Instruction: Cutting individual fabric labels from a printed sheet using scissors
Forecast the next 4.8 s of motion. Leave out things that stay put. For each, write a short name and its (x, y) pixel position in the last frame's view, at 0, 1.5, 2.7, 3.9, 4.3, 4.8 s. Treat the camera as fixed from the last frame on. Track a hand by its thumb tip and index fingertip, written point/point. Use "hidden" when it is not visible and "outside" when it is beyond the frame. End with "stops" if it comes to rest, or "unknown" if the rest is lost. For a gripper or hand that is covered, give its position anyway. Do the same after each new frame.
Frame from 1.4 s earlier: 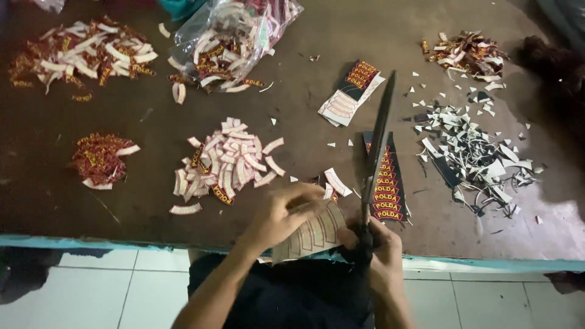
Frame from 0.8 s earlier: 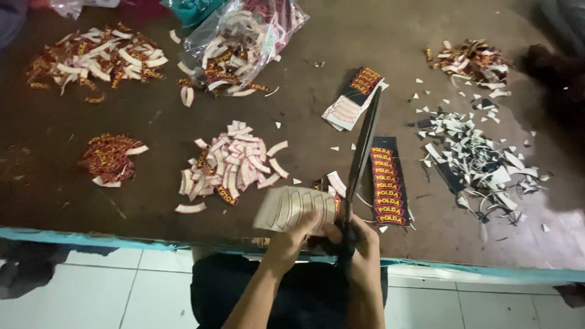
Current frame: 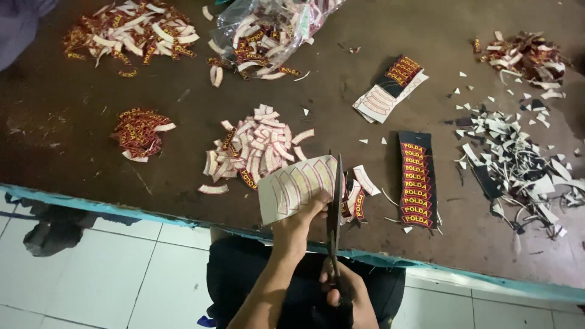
large black scissors: (335, 228) (340, 230) (347, 232) (348, 231) (350, 226) (352, 226)
white-backed fabric label sheet: (298, 188) (302, 194) (307, 199) stops
left hand: (324, 197)/(314, 187) (331, 203)/(327, 195) (332, 210)/(322, 214) (328, 208)/(321, 193) (331, 215)/(322, 221) (331, 213)/(321, 200)
right hand: (330, 286)/(322, 284) (334, 287)/(333, 287) (344, 290)/(338, 287) (341, 284)/(347, 289) (347, 284)/(346, 282) (345, 282)/(354, 286)

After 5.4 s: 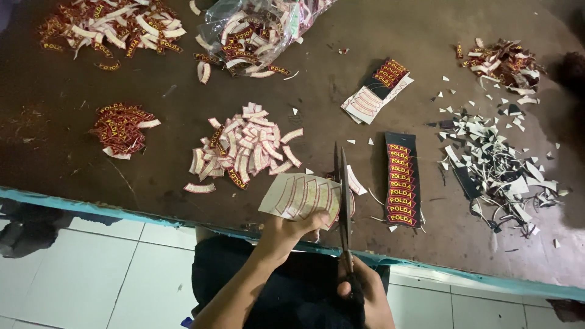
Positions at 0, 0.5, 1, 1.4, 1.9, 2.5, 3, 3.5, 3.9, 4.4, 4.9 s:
large black scissors: (345, 224) (346, 223) (348, 221) (357, 214) (336, 240) (330, 230) (327, 229) (328, 229) (328, 228) (332, 227) (334, 225)
white-backed fabric label sheet: (302, 196) (303, 196) (303, 193) (304, 186) (297, 178) (297, 185) (293, 187) (294, 187) (294, 186) (296, 187) (300, 188)
left hand: (327, 215)/(315, 212) (327, 217)/(319, 221) (325, 212)/(319, 214) (315, 201)/(318, 198) (313, 192)/(303, 173) (319, 203)/(303, 184) (315, 206)/(301, 192) (314, 208)/(303, 203) (314, 208)/(309, 200) (318, 207)/(311, 196) (321, 204)/(316, 195)
right hand: (339, 279)/(344, 284) (345, 283)/(338, 279) (339, 272)/(344, 277) (344, 255)/(344, 261) (335, 298)/(324, 291) (326, 286)/(318, 285) (323, 285)/(315, 283) (323, 284)/(320, 286) (322, 283)/(322, 283) (323, 283)/(327, 286) (325, 281)/(329, 282)

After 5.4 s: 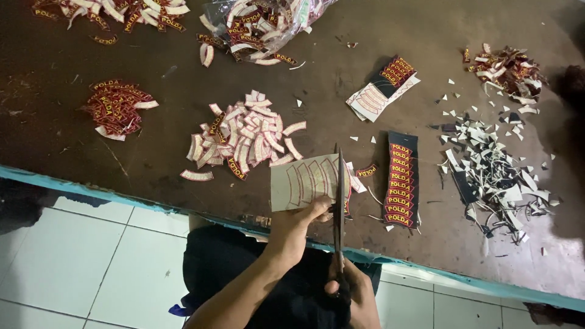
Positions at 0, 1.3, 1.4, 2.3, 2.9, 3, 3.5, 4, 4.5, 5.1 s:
large black scissors: (339, 225) (342, 224) (342, 224) (345, 221) (348, 220) (348, 219) (349, 219) (349, 218) (351, 213) (344, 230)
left hand: (329, 200)/(321, 195) (321, 197)/(302, 219) (324, 196)/(320, 184) (326, 200)/(321, 187) (328, 204)/(328, 196) (330, 202)/(325, 200) (330, 202)/(326, 190) (326, 196)/(322, 190) (329, 199)/(327, 197) (318, 192)/(313, 175)
right hand: (327, 277)/(332, 279) (329, 273)/(337, 281) (332, 278)/(331, 279) (331, 273)/(336, 279) (341, 278)/(338, 278) (340, 277)/(340, 277) (339, 272)/(338, 278) (334, 269)/(340, 276) (336, 259)/(341, 269) (335, 275)/(331, 276)

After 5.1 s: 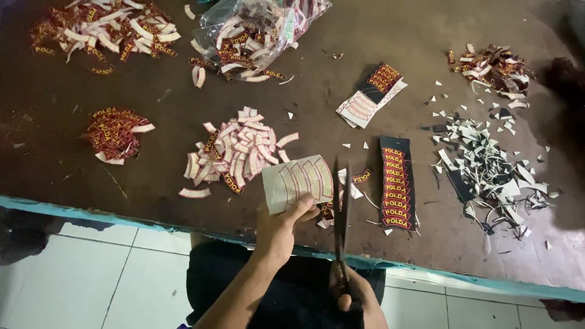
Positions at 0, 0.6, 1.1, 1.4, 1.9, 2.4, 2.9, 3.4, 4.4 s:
large black scissors: (341, 236) (326, 234) (327, 232) (328, 230) (327, 231) (330, 229) stops
left hand: (309, 200)/(303, 184) (314, 204)/(303, 186) (315, 203)/(307, 190) (315, 202)/(305, 190) (312, 204)/(307, 194) (316, 204)/(300, 186) (311, 207)/(306, 195) (312, 204)/(307, 191) (310, 205)/(308, 207)
right hand: (335, 282)/(332, 283) (324, 293)/(321, 292) (326, 293)/(322, 291) (324, 288)/(321, 289) (321, 287)/(325, 290) (324, 287)/(318, 287) (318, 283)/(325, 287) (320, 285)/(325, 288) (319, 279)/(329, 288)

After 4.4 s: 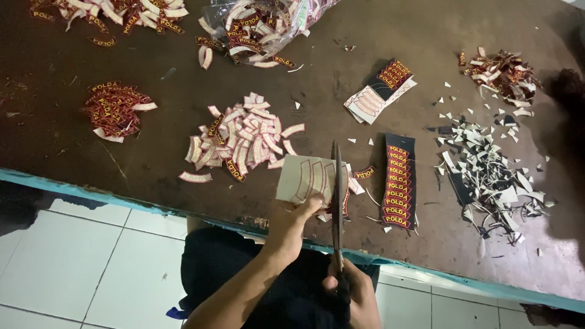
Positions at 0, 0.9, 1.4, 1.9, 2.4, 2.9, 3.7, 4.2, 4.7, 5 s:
large black scissors: (337, 222) (342, 217) (344, 216) (344, 217) (346, 216) (346, 214) (347, 213) (356, 212) (329, 234) (329, 232)
white-backed fabric label sheet: (307, 181) (313, 186) (315, 190) (311, 184) (314, 188) (313, 184) (315, 185) (306, 179) (302, 180) (302, 183)
left hand: (320, 198)/(317, 200) (325, 199)/(322, 199) (329, 204)/(328, 197) (322, 199)/(315, 218) (326, 203)/(311, 214) (325, 200)/(319, 214) (323, 202)/(321, 205) (315, 194)/(318, 195) (317, 197)/(316, 193) (317, 203)/(318, 202)
right hand: (322, 273)/(330, 282) (326, 270)/(332, 277) (331, 270)/(334, 275) (327, 267)/(335, 276) (337, 272)/(335, 272) (332, 266)/(334, 269) (342, 270)/(337, 269) (345, 271)/(337, 267) (328, 295)/(319, 290) (327, 293)/(318, 288)

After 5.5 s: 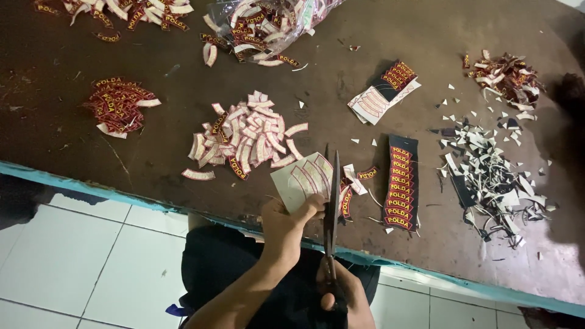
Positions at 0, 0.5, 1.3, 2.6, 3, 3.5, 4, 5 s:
large black scissors: (330, 230) (329, 229) (332, 230) (338, 226) (336, 229) (340, 226) stops
white-backed fabric label sheet: (302, 182) (301, 182) (304, 182) (310, 189) (309, 193) (313, 201) (311, 199) (316, 197)
left hand: (319, 198)/(318, 198) (319, 201)/(322, 193) (320, 198)/(320, 192) (324, 209)/(321, 212) (320, 203)/(320, 206) (323, 213)/(326, 207) (322, 211)/(301, 223) (324, 206)/(321, 215)
right hand: (327, 292)/(322, 289) (326, 286)/(324, 288) (321, 281)/(330, 287) (332, 280)/(336, 283) (332, 284)/(335, 288) (337, 283)/(336, 285) (334, 280)/(337, 284) (336, 277)/(338, 282)

